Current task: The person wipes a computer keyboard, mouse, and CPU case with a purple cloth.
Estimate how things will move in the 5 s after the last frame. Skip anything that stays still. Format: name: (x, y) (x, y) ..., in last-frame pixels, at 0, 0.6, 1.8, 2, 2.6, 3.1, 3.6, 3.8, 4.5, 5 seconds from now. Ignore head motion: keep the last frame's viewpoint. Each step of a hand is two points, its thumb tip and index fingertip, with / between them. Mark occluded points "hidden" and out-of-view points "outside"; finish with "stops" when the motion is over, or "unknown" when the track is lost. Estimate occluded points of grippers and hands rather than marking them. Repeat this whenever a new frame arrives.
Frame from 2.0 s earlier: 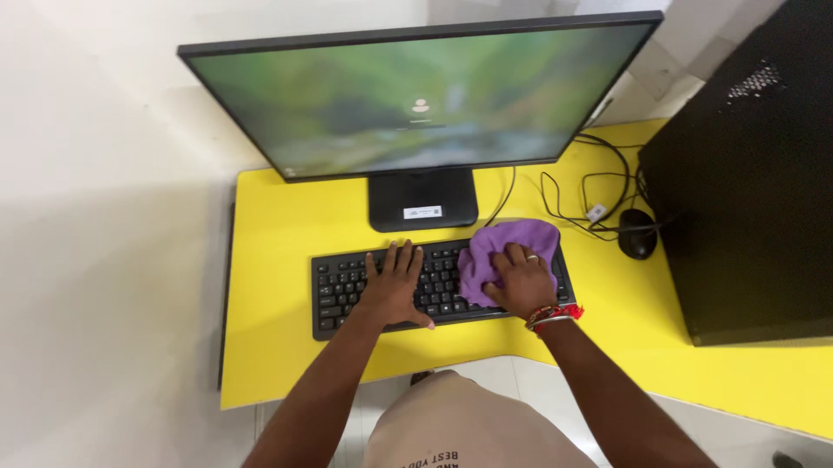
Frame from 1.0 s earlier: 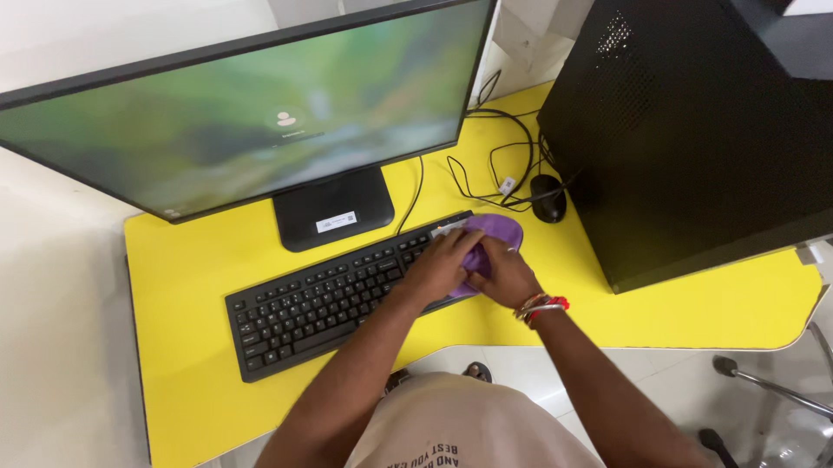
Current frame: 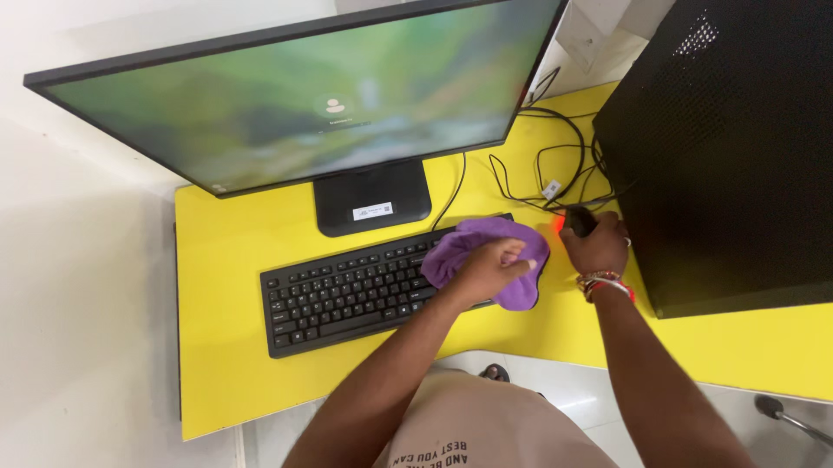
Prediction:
purple cloth: (484, 259) (495, 290) (460, 334) (473, 353) (500, 366) (485, 377) (461, 383) (487, 361) (486, 352) (478, 361)
black wired mouse: (581, 224) (494, 247) hidden hidden (489, 387) (467, 356) (444, 343) (454, 358) (451, 374) (448, 367)
left hand: (533, 265)/(525, 246) (484, 223)/(487, 219) (450, 300)/(487, 299) (469, 328)/(488, 320) (478, 347)/(491, 338) (445, 330)/(464, 312) (418, 320)/(445, 305) (427, 327)/(459, 308) (447, 351)/(465, 323) (450, 343)/(454, 317)
right hand: (564, 232)/(599, 220) (486, 263)/(519, 244) (473, 373)/(464, 344) (477, 372)/(489, 338) (519, 379)/(503, 357) (502, 395)/(488, 373) (464, 405)/(471, 382) (493, 360)/(497, 335) (495, 341)/(494, 318) (489, 353)/(488, 329)

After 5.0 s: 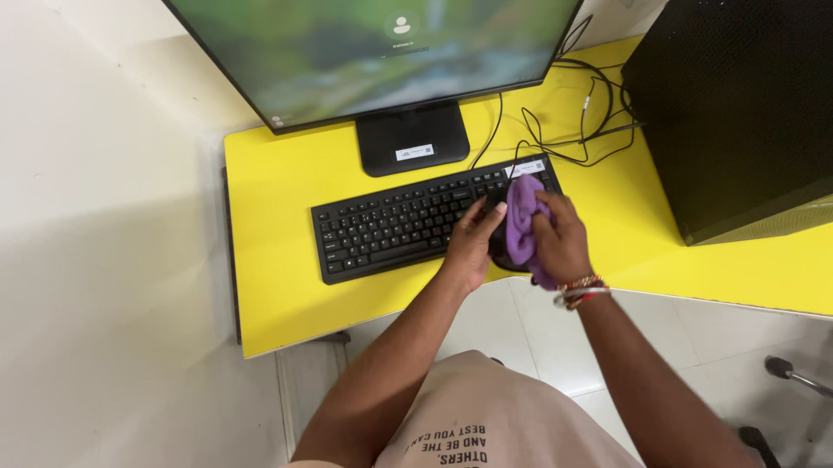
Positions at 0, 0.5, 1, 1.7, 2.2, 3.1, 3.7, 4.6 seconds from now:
purple cloth: (526, 225) (510, 246) (507, 238) (505, 231) (508, 202) (533, 235) (525, 214) (532, 219)
black wired mouse: (500, 227) (488, 211) (489, 207) (484, 206) (492, 213) (505, 225) (507, 248) (508, 230)
left hand: (501, 207)/(500, 195) (462, 189)/(480, 188) (466, 188)/(485, 191) (465, 181)/(492, 191) (490, 191)/(507, 193) (493, 200)/(501, 210) (507, 218)/(515, 219) (503, 190)/(511, 196)
right hand: (537, 216)/(536, 194) (524, 243)/(518, 223) (521, 241)/(511, 219) (514, 242)/(510, 220) (493, 227)/(505, 204) (528, 218)/(534, 199) (528, 211)/(524, 188) (531, 216)/(535, 195)

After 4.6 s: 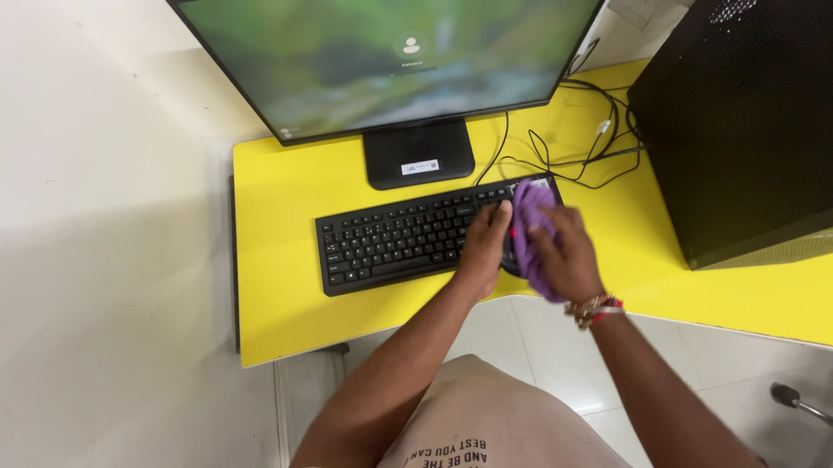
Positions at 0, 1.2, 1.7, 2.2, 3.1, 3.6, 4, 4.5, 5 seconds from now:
purple cloth: (535, 234) (513, 237) (519, 240) (521, 269) (519, 254) (492, 241) (523, 237) (526, 245) (492, 240)
black wired mouse: (512, 244) hidden (497, 247) (494, 221) (477, 273) (446, 269) (418, 267) (405, 270) (422, 264)
left hand: (506, 205)/(514, 210) (491, 209)/(507, 205) (500, 220)/(514, 222) (469, 198)/(493, 203) (497, 242)/(502, 238) (477, 248)/(480, 246) (448, 250)/(447, 245) (438, 263)/(436, 259) (436, 249)/(443, 251)
right hand: (534, 231)/(538, 210) (522, 218)/(522, 201) (526, 216)/(525, 202) (527, 248)/(533, 224) (523, 232)/(519, 217) (495, 251)/(480, 219) (519, 232)/(523, 201) (522, 245)/(515, 224) (481, 257)/(461, 233)

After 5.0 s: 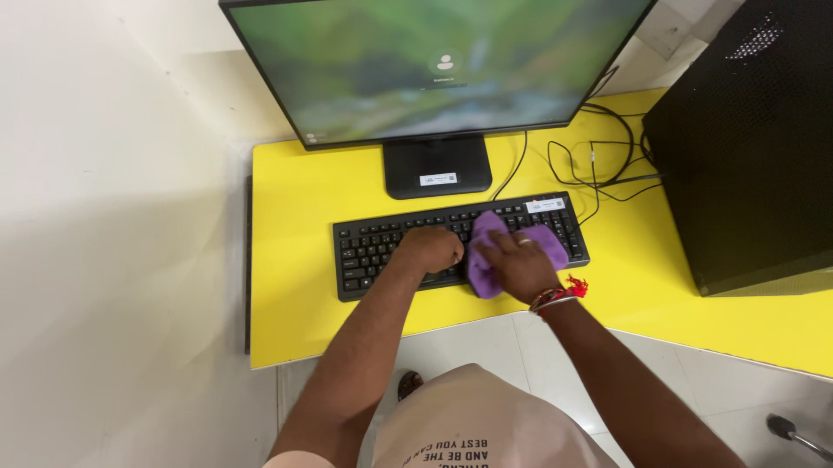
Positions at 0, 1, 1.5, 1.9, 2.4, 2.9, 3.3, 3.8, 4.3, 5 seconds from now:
purple cloth: (508, 252) (561, 240) (522, 233) (545, 234) (548, 234) (628, 193) outside outside outside outside
black wired mouse: (436, 273) (428, 270) (459, 246) (451, 223) (444, 230) stops
left hand: (450, 259)/(456, 261) (453, 242)/(454, 245) (455, 203)/(462, 206) (441, 187)/(437, 197) (545, 224)/(519, 179) (621, 202)/(600, 154) outside/(802, 37) outside outside outside
right hand: (495, 269)/(477, 244) (561, 248)/(551, 224) (508, 252)/(491, 227) (542, 246)/(543, 213) (550, 224)/(560, 201) (652, 187)/(663, 157) outside outside outside outside

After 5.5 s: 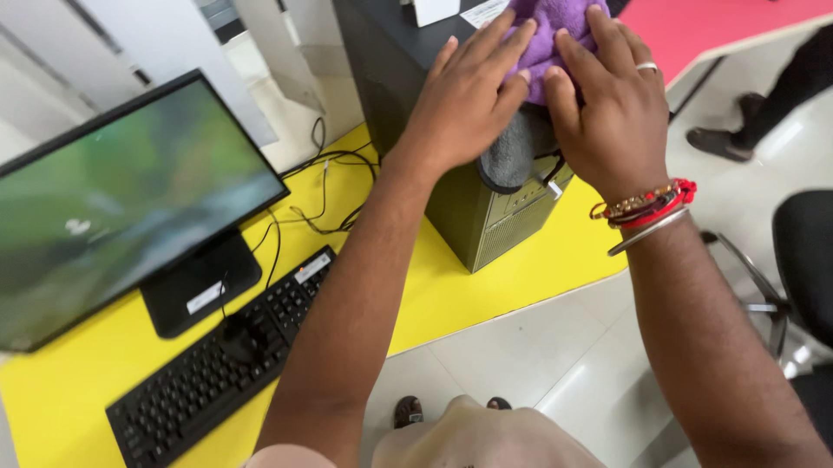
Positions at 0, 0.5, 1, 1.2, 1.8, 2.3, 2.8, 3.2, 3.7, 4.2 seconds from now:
purple cloth: (549, 55) (512, 49) (538, 35) (522, 33) (525, 27) (523, 13) outside (556, 37) (506, 54) (515, 74)
left hand: (519, 79)/(524, 21) (505, 108)/(487, 51) (529, 79)/(521, 16) (506, 61)/(503, 7) (507, 82)/(490, 29) (481, 24)/(471, 6) (553, 86)/(537, 19) (534, 150)/(516, 95) (499, 165)/(472, 114) (479, 131)/(462, 81)
right hand: (558, 77)/(565, 39) (527, 94)/(525, 62) (551, 62)/(541, 25) (528, 60)/(523, 25) (531, 47)/(534, 7) (513, 9)/outside (565, 48)/(572, 24) (566, 88)/(572, 61) (482, 110)/(482, 74) (488, 133)/(502, 99)

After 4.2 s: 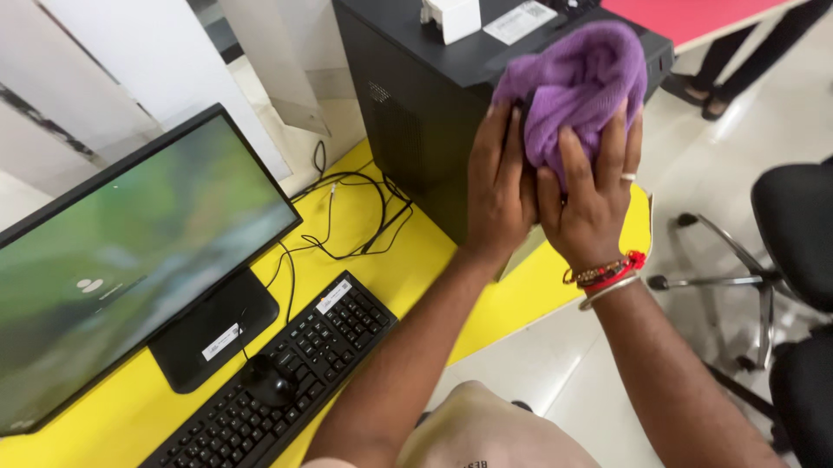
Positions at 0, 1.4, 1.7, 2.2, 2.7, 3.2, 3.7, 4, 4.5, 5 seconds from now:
purple cloth: (573, 101) (540, 199) (531, 158) (482, 142) (471, 138) (465, 131) (446, 97) (425, 86) (404, 95) outside
left hand: (535, 159)/(518, 112) (533, 235)/(516, 198) (538, 208)/(517, 167) (510, 190)/(471, 144) (425, 151)/(416, 129) (461, 162)/(429, 129) (436, 121)/(424, 94) (428, 108)/(388, 84) (414, 125)/(381, 101) (359, 25)/outside
right hand: (546, 161)/(559, 126) (533, 237)/(527, 220) (524, 212)/(513, 186) (459, 189)/(449, 146) (458, 180)/(449, 141) (446, 179)/(434, 142) (433, 149)/(417, 107) (410, 131)/(391, 91) (391, 132)/(373, 98) (345, 44)/(322, 0)

